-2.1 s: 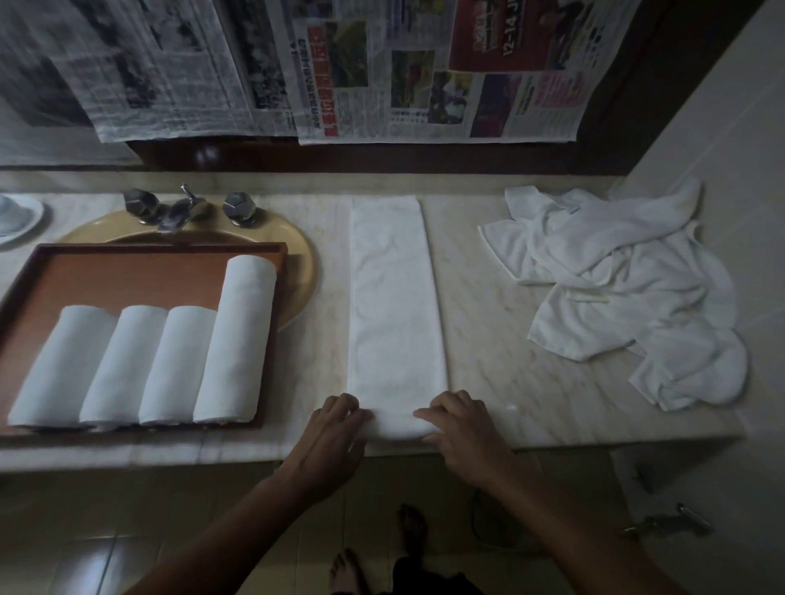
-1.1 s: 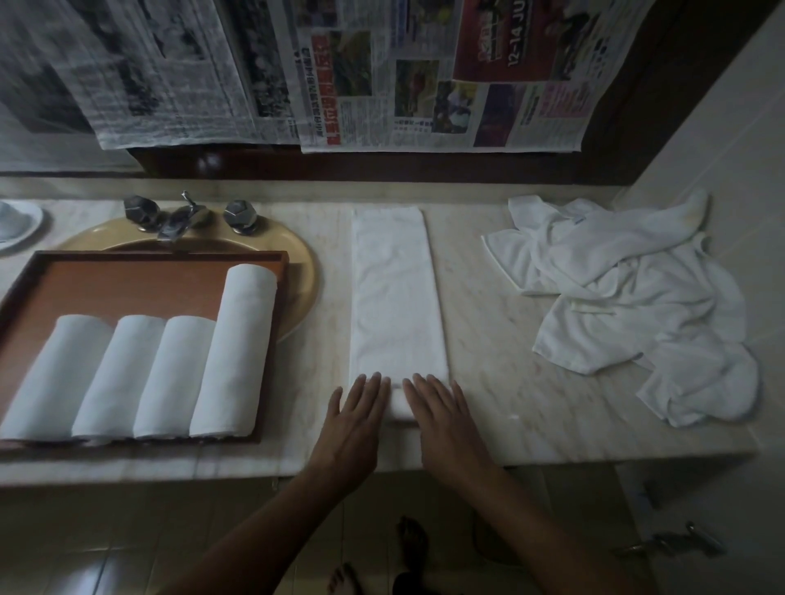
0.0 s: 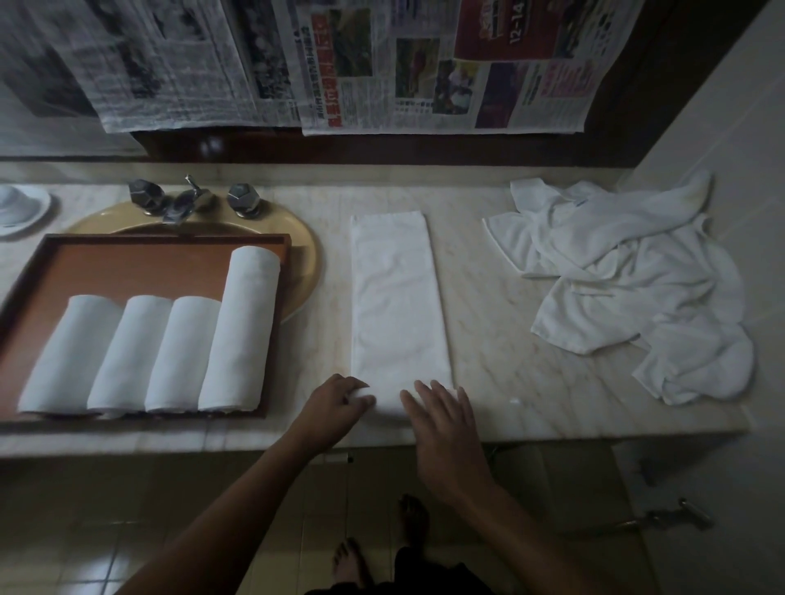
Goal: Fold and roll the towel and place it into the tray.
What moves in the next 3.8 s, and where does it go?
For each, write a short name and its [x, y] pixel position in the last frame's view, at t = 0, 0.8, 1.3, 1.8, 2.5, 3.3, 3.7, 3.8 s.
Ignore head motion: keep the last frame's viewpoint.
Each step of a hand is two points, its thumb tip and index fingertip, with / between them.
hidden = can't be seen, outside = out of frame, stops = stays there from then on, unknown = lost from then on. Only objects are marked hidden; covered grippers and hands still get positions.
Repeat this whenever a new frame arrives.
white hand towel: [399, 321] [399, 326] [401, 339] [402, 328] [401, 354] [401, 342] [400, 342] [400, 354]
left hand: [373, 393]/[369, 386] [369, 417]/[375, 373] [372, 425]/[375, 395] [376, 419]/[385, 365] [377, 442]/[386, 405] [380, 436]/[388, 378] [376, 410]/[386, 363] [382, 421]/[389, 376]
right hand: [428, 434]/[408, 392] [423, 416]/[405, 370] [422, 416]/[420, 390] [423, 418]/[410, 364] [421, 436]/[419, 395] [425, 421]/[413, 367] [427, 401]/[412, 361] [429, 414]/[412, 375]

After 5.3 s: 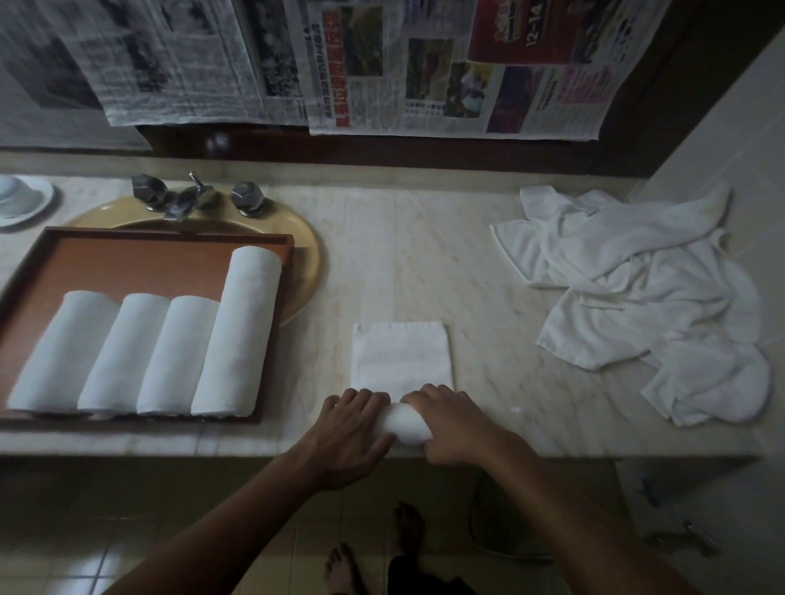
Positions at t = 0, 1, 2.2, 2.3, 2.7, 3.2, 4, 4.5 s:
white hand towel: [401, 393] [395, 375] [395, 391] [393, 390] [394, 378] [381, 369] [64, 280] outside
left hand: [394, 432]/[387, 405] [370, 427]/[380, 371] [365, 387]/[346, 373] [364, 385]/[347, 378] [369, 367]/[371, 376] [357, 352]/[347, 346] [53, 299]/[70, 307] outside
right hand: [424, 443]/[403, 395] [417, 416]/[398, 358] [421, 432]/[398, 365] [419, 423]/[396, 354] [413, 405]/[396, 355] [397, 363]/[428, 325] [141, 231]/[178, 235] outside/[38, 265]

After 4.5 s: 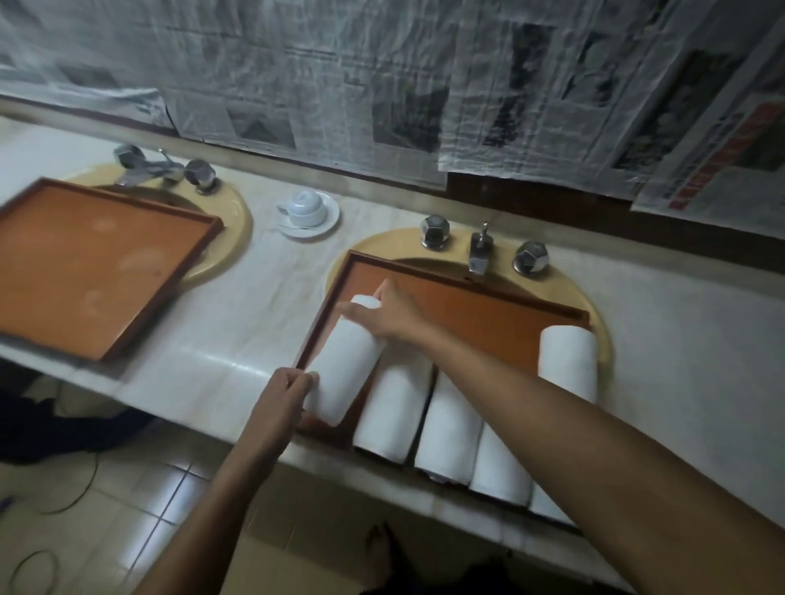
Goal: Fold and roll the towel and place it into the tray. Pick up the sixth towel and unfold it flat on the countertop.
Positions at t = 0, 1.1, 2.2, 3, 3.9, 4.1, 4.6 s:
white hand towel: [345, 359] [359, 383] stops
left hand: [316, 375]/[316, 386] [368, 390]/[361, 356] [364, 368]/[349, 338] [646, 373]/[634, 350] outside outside outside
right hand: [331, 302]/[376, 298] [443, 386]/[460, 342] [467, 389]/[451, 355] [772, 452]/[776, 417] outside outside outside

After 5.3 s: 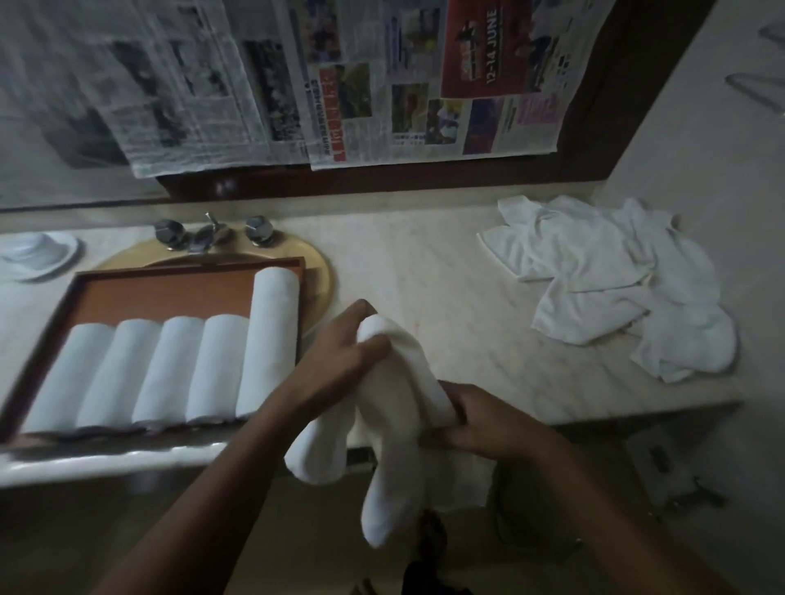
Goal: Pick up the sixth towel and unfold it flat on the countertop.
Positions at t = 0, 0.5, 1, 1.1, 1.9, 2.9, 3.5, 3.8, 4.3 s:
white hand towel with yellow stain: [390, 423] [350, 483] [362, 512] [379, 493] [444, 463] [449, 511] [419, 493] [443, 509] [463, 445]
left hand: [387, 335]/[385, 333] [320, 421]/[314, 405] [371, 399]/[381, 376] [367, 387]/[369, 350] [365, 404]/[356, 413] [423, 401]/[418, 384] [364, 378]/[380, 394] [346, 397]/[362, 411] [351, 416]/[353, 431]
right hand: [412, 431]/[407, 400] [444, 379]/[450, 384] [385, 430]/[391, 362] [398, 394]/[397, 375] [483, 379]/[495, 385] [429, 362]/[412, 365] [444, 404]/[464, 415] [443, 437]/[453, 433] [531, 414]/[557, 412]

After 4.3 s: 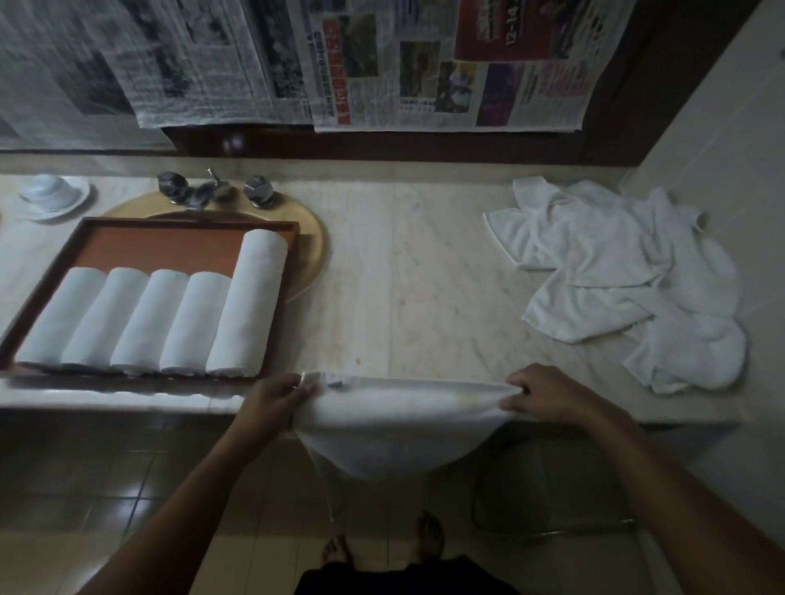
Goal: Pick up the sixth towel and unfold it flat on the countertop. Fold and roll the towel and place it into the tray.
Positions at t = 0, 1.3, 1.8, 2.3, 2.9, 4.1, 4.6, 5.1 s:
white hand towel with yellow stain: [399, 427] [416, 278] [412, 271] [412, 263] [409, 264] [410, 288] stops
left hand: [314, 384]/[316, 399] [357, 177]/[350, 182] [400, 207]/[397, 193] [401, 215]/[396, 193] [399, 258]/[396, 234] [388, 364]/[377, 329] [391, 386]/[378, 352] [434, 331]/[424, 311]
right hand: [500, 406]/[525, 407] [474, 182]/[478, 192] [421, 207]/[426, 196] [428, 211]/[435, 195] [423, 254]/[428, 234] [427, 353]/[432, 324] [427, 378]/[431, 349] [468, 283]/[469, 270]

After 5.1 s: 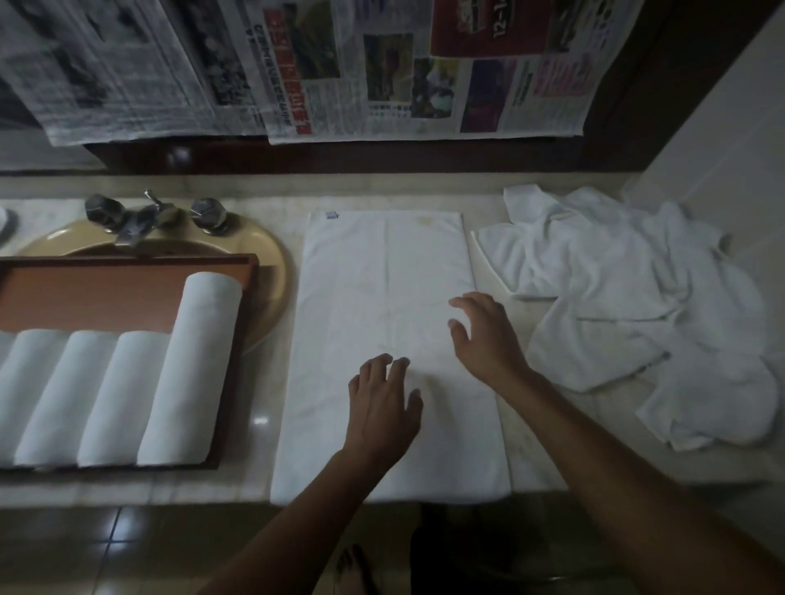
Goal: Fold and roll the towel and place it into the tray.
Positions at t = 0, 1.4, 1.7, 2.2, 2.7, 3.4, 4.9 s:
white hand towel with yellow stain: [390, 343] [397, 326] [380, 328] [355, 324] [358, 322] [358, 318] [356, 313]
left hand: [417, 390]/[405, 363] [471, 290]/[467, 297] [384, 289]/[388, 302] [324, 310]/[324, 313] [320, 317]/[315, 324] [319, 319]/[314, 326] [323, 290]/[316, 282]
right hand: [456, 326]/[456, 308] [455, 183]/[446, 178] [377, 174]/[380, 178] [334, 213]/[343, 216] [336, 212]/[349, 211] [379, 211]/[392, 200] [341, 249]/[332, 233]

